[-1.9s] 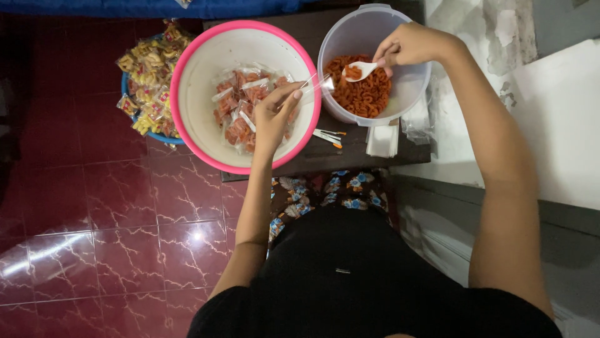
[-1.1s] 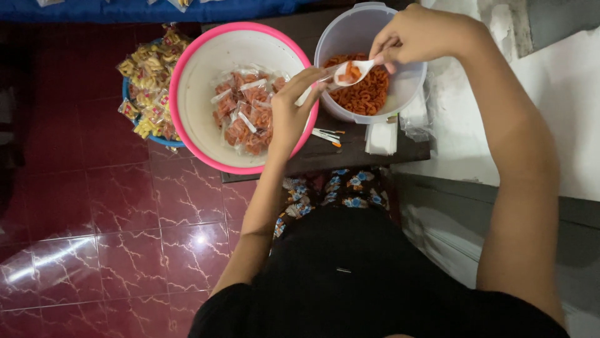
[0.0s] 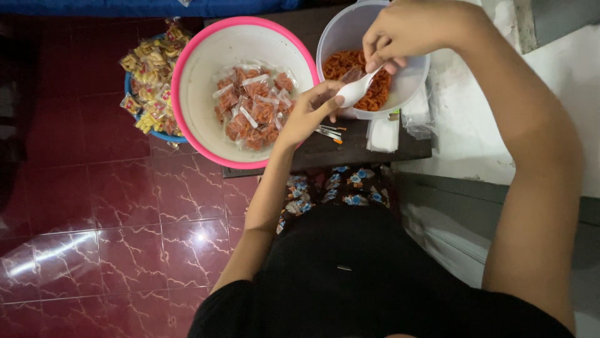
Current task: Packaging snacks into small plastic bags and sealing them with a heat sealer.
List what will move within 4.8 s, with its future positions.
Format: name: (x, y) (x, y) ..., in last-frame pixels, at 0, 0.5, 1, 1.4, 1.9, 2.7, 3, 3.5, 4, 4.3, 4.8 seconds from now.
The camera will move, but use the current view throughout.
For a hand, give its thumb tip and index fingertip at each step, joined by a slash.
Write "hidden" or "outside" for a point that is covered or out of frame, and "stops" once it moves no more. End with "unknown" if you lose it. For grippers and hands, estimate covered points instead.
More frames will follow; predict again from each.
white plastic spoon: (364, 84) (371, 67) (373, 75) (368, 74) (367, 77) (348, 80) (357, 61) (357, 52) (347, 70) (346, 71) (350, 63)
small clear plastic snack bag: (345, 90) (347, 99) (349, 98) (343, 97) (339, 105) (333, 100) (327, 103) (303, 113) (289, 116) stops
left hand: (343, 99)/(349, 91) (341, 101)/(355, 94) (335, 96)/(354, 89) (331, 100)/(350, 88) (332, 111)/(343, 93) (322, 99)/(337, 94) (312, 102)/(329, 91) (294, 117)/(296, 106) (286, 120)/(286, 107) (288, 121)/(286, 103) (285, 114)/(284, 105)
right hand: (373, 65)/(379, 75) (381, 53)/(390, 61) (380, 60)/(385, 67) (383, 56)/(386, 62) (380, 69)/(383, 70) (363, 73)/(361, 73) (371, 58)/(369, 56) (370, 47)/(366, 50) (354, 68)/(352, 64) (352, 71)/(350, 67) (360, 62)/(357, 57)

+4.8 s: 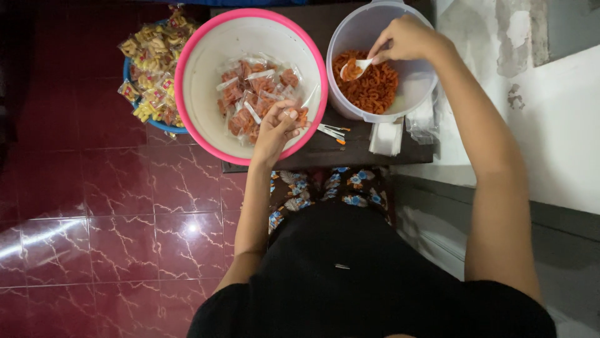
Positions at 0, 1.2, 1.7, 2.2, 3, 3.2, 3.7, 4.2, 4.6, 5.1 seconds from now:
white plastic spoon: (363, 65) (387, 44) (378, 56) (356, 72) (356, 60) (345, 76) (355, 75) (353, 68) (386, 44) (360, 61)
small clear plastic snack bag: (300, 112) (323, 101) (330, 100) (338, 97) (337, 95) (335, 96) (336, 100) (333, 97) (307, 104) (298, 107)
left hand: (295, 113)/(295, 105) (314, 105)/(313, 95) (321, 104)/(320, 93) (328, 104)/(324, 92) (327, 103)/(331, 87) (326, 102)/(329, 92) (323, 103)/(329, 90) (320, 101)/(326, 90) (295, 106)/(299, 94) (287, 111)/(291, 99)
right hand: (374, 65)/(370, 60) (399, 41)/(394, 37) (393, 50)/(385, 47) (369, 73)/(370, 64) (409, 44)/(384, 51) (386, 56)/(370, 64) (395, 51)/(376, 61) (397, 49)/(377, 57) (413, 38)/(402, 37) (375, 50)/(367, 54)

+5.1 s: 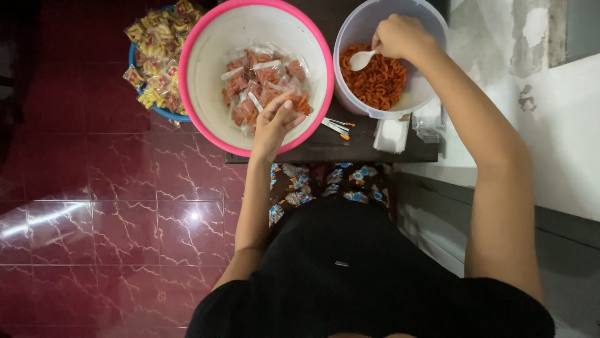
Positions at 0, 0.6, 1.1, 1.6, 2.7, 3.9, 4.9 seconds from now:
small clear plastic snack bag: (301, 101) (303, 105) (306, 106) (306, 104) (305, 106) (335, 97) (342, 88)
left hand: (290, 104)/(294, 92) (291, 107)/(297, 94) (293, 105)/(299, 94) (294, 105)/(299, 92) (294, 106)/(300, 93) (324, 95)/(331, 84) (329, 94)/(336, 83)
right hand: (383, 45)/(375, 49) (377, 57)/(373, 58) (373, 58)/(367, 59) (375, 55)/(370, 53) (376, 57)/(370, 55) (401, 47)/(387, 48) (421, 39)/(387, 39)

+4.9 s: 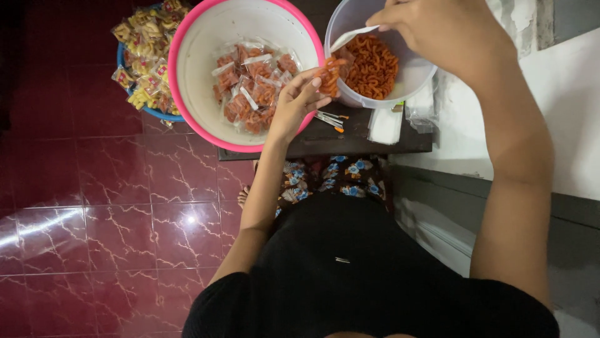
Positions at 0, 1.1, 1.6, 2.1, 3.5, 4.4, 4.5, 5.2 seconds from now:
white plastic spoon: (354, 34) (382, 24) (363, 75) hidden (362, 79) stops
small clear plastic snack bag: (331, 76) (324, 79) (322, 73) (343, 69) (359, 94) (361, 78) (360, 78) (355, 92)
left hand: (318, 82)/(325, 71) (313, 83)/(318, 70) (324, 83)/(325, 63) (345, 76)/(349, 65) (342, 67)/(347, 60) (366, 85)/(360, 56) (365, 84)/(359, 55) (358, 75)/(361, 66)
right hand: (407, 21)/(374, 23) (414, 20)/(397, 21) (374, 77)/(375, 80) (350, 67)/(356, 30) (380, 71)/(373, 62) (373, 64)/(399, 39) (373, 63)/(398, 44) (365, 78)/(378, 58)

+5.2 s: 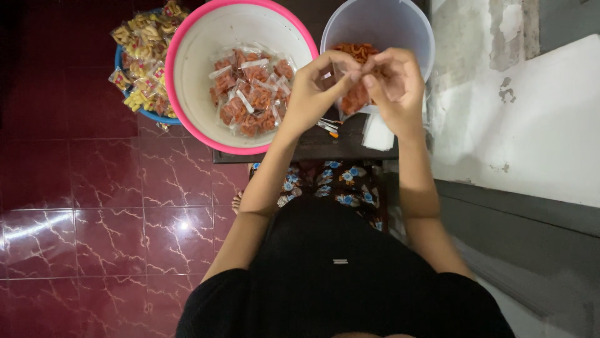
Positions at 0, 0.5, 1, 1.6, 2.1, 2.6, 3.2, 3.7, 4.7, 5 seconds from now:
small clear plastic snack bag: (352, 92) (357, 86) (352, 89) (356, 82) (358, 83) (357, 91) (362, 95) (361, 106) (361, 107) (364, 102)
left hand: (355, 75)/(358, 66) (359, 77)/(364, 61) (356, 77)/(354, 42) (355, 73)/(345, 43) (356, 73)/(354, 54) (362, 85)/(356, 44) (358, 88)/(361, 81) (353, 86)/(361, 75) (347, 86)/(359, 83) (347, 87)/(362, 85)
right hand: (363, 79)/(375, 59) (358, 89)/(378, 67) (356, 88)/(370, 63) (353, 90)/(363, 72) (358, 89)/(367, 75) (364, 91)/(369, 82) (379, 82)/(380, 77) (384, 84)/(387, 79) (387, 86)/(385, 85) (390, 91)/(387, 87)

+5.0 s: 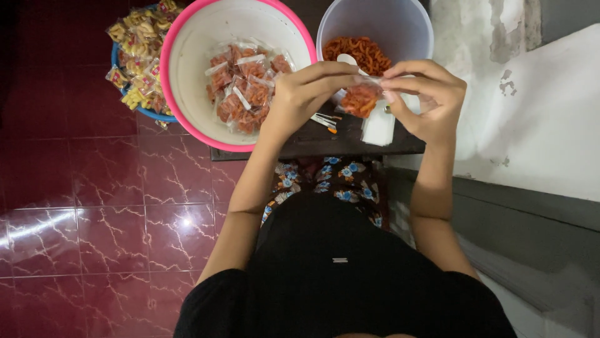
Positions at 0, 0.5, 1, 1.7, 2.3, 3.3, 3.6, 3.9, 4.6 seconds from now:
small clear plastic snack bag: (361, 97) (364, 97) (361, 95) (370, 97) (362, 97) (336, 83) (317, 56) (311, 59) (304, 80)
bunch of white strips with orange tips: (323, 121) (323, 121) (323, 121) (323, 121) (323, 121) (323, 121) (323, 121) (322, 120) (371, 167)
left hand: (342, 81)/(358, 79) (349, 98)/(359, 93) (349, 84)/(357, 70) (346, 97)/(358, 91) (350, 104)/(353, 97) (337, 81)/(335, 71) (317, 58)/(311, 47) (314, 58)/(308, 48) (316, 78)/(311, 70)
right hand: (388, 85)/(384, 81) (382, 95)/(391, 89) (381, 89)/(384, 76) (395, 91)/(386, 92) (375, 90)/(382, 89) (361, 97)/(370, 75) (324, 130)/(322, 123) (320, 128)/(325, 116) (354, 118)/(373, 90)

